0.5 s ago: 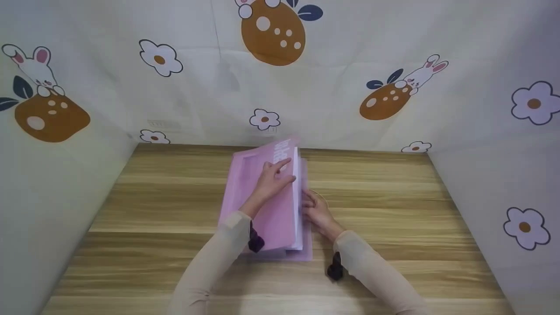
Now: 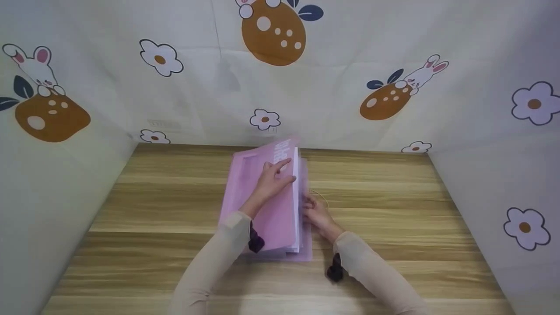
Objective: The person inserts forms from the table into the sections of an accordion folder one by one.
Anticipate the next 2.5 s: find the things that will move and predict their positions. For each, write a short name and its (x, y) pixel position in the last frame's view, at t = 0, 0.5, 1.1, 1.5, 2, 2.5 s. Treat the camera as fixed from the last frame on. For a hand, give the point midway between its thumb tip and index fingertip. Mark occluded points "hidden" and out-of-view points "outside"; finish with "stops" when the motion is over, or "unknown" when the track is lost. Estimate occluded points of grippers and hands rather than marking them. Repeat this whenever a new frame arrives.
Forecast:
left hand: (289, 170) (290, 171) (293, 178) (296, 182) (295, 187) (294, 192)
right hand: (299, 205) (303, 205) (320, 200) (332, 197) (340, 196) (348, 191)

